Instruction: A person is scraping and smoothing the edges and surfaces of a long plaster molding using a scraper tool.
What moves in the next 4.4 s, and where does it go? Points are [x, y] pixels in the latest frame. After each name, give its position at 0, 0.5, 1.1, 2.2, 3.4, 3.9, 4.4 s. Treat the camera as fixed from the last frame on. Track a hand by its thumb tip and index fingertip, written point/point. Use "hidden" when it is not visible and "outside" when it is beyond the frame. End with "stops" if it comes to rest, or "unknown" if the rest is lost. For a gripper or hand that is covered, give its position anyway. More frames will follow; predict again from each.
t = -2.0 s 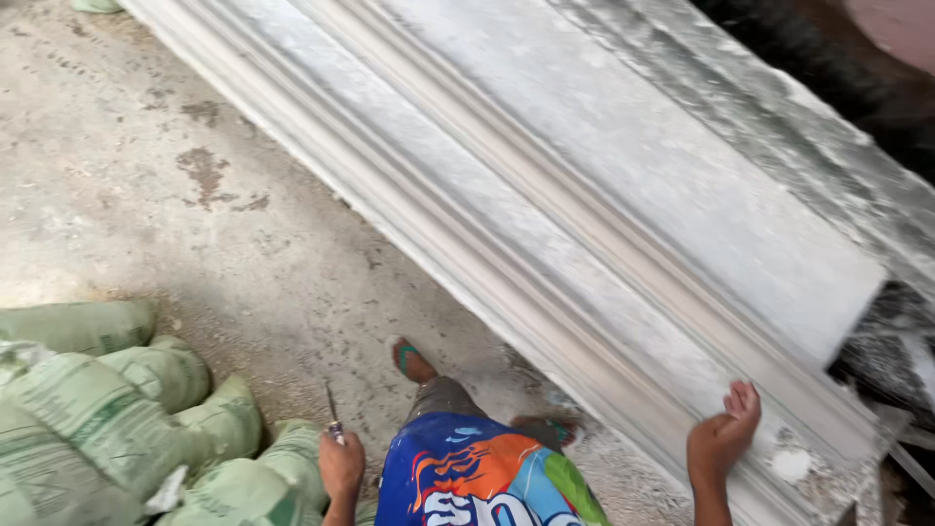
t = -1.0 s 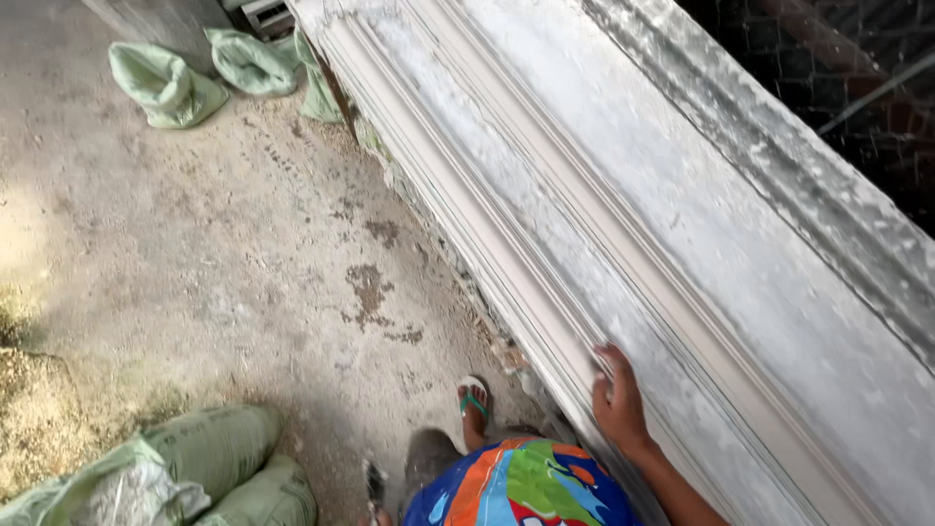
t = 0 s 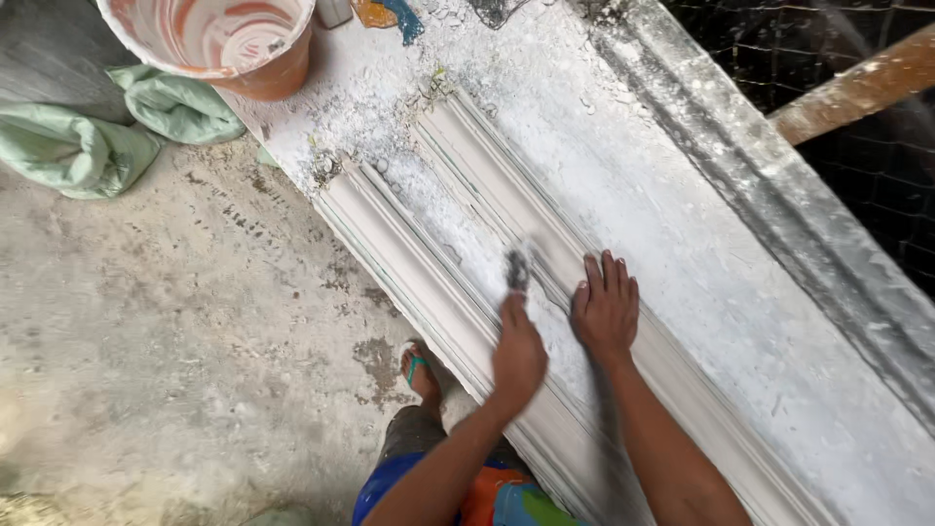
metal scraper with purple handle: [517, 281] [530, 277] [535, 286] [487, 235] [496, 252] [609, 387] [688, 456]
left hand: [529, 330]/[518, 295] [548, 313]/[532, 290] [547, 324]/[533, 301] [502, 266]/[486, 251] [454, 256]/[468, 261] [577, 392]/[585, 394] [645, 455]/[665, 454]
right hand: [584, 284]/[588, 257] [586, 285]/[590, 258] [586, 283]/[590, 256] [583, 282]/[588, 256] [621, 321]/[627, 301] outside outside

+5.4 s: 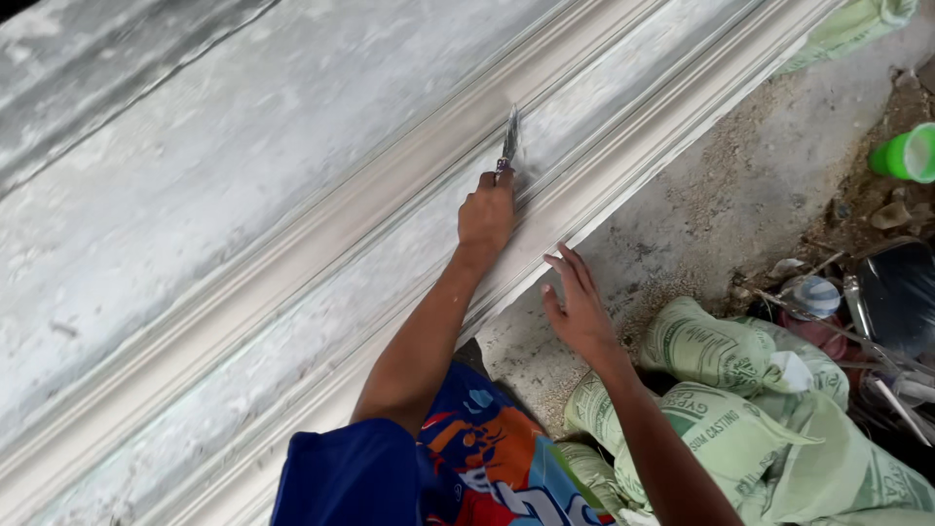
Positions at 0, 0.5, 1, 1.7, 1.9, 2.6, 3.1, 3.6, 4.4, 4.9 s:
metal scraper with purple handle: [507, 150] [570, 100] [672, 14] outside outside [548, 442] outside outside outside outside
left hand: [507, 191]/[510, 175] [567, 141]/[569, 122] [668, 54]/[669, 36] outside outside [578, 443]/[544, 448] outside outside outside outside
right hand: [548, 282]/[546, 252] [723, 112]/[713, 96] outside outside outside [677, 93]/[664, 84] [402, 397]/[406, 399] outside outside outside

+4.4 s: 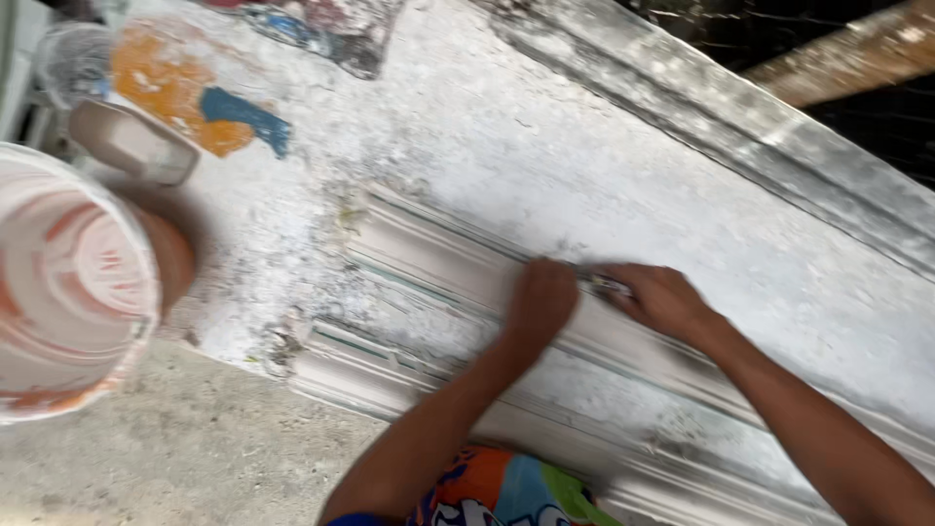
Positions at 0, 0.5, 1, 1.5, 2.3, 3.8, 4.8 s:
metal scraper with purple handle: [596, 282] [483, 219] [552, 258] [726, 337] [914, 424] outside outside
left hand: [567, 280]/[564, 283] [452, 241]/[428, 206] [541, 270]/[536, 251] [721, 334]/[720, 332] [915, 422]/[898, 409] outside outside
right hand: [607, 292]/[597, 267] [498, 247]/[507, 228] [721, 435]/[754, 424] [716, 430]/[753, 418] [840, 494]/[872, 480] outside outside

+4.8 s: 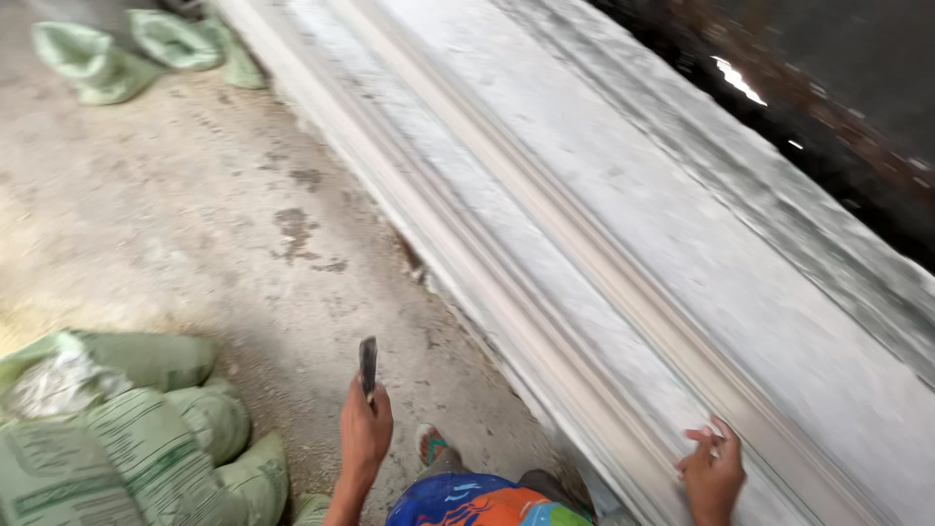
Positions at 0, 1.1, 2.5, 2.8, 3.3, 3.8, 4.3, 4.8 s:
metal scraper with purple handle: [368, 376] [236, 168] [252, 72] [269, 74] [254, 78] [261, 89] [263, 92] [274, 85]
left hand: [381, 387]/[366, 370] [248, 179]/[237, 173] [261, 98]/[252, 74] [279, 101]/[270, 79] [260, 109]/[252, 82] [264, 117]/[259, 97] [272, 122]/[264, 96] [280, 115]/[274, 90]
right hand: [706, 432]/[713, 417] [303, 76]/[303, 75] [277, 44]/[281, 32] [276, 42]/[279, 30] [282, 46]/[283, 34] [279, 39]/[282, 33] stops

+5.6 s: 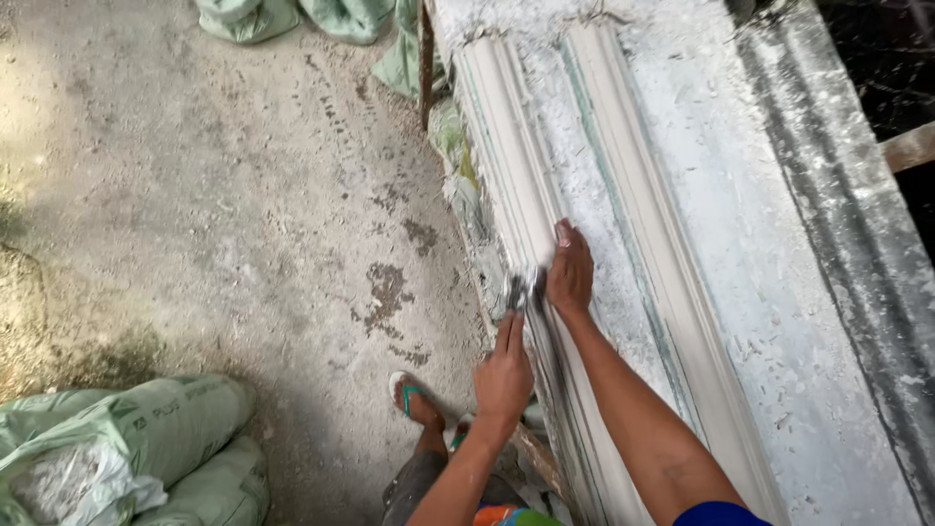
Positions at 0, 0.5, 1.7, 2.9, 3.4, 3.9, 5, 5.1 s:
metal scraper with purple handle: [517, 298] [517, 264] [494, 195] [415, 197] [395, 415] outside outside outside
left hand: [516, 349]/[521, 313] [520, 308]/[521, 281] [495, 230]/[493, 204] [425, 220]/[410, 201] unknown
right hand: [565, 241]/[558, 223] [565, 239]/[559, 223] [546, 241]/[557, 224] [544, 240]/[559, 221] [556, 258]/[570, 231] outside outside outside

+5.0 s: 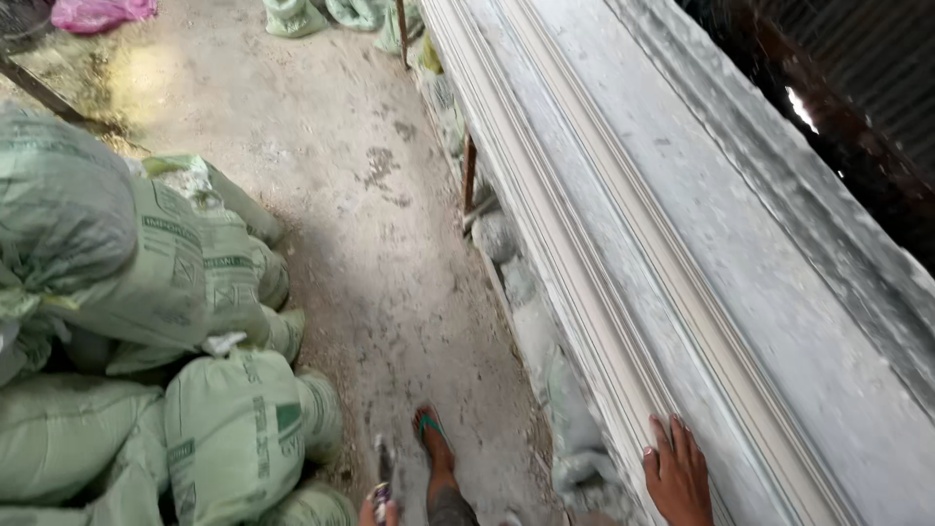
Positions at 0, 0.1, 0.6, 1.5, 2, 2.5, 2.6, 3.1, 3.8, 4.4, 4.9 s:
metal scraper with purple handle: [416, 480] [426, 512] outside outside outside outside outside outside outside outside outside
right hand: [648, 450]/[651, 417] [678, 513]/[681, 476] outside outside outside outside outside outside outside outside outside

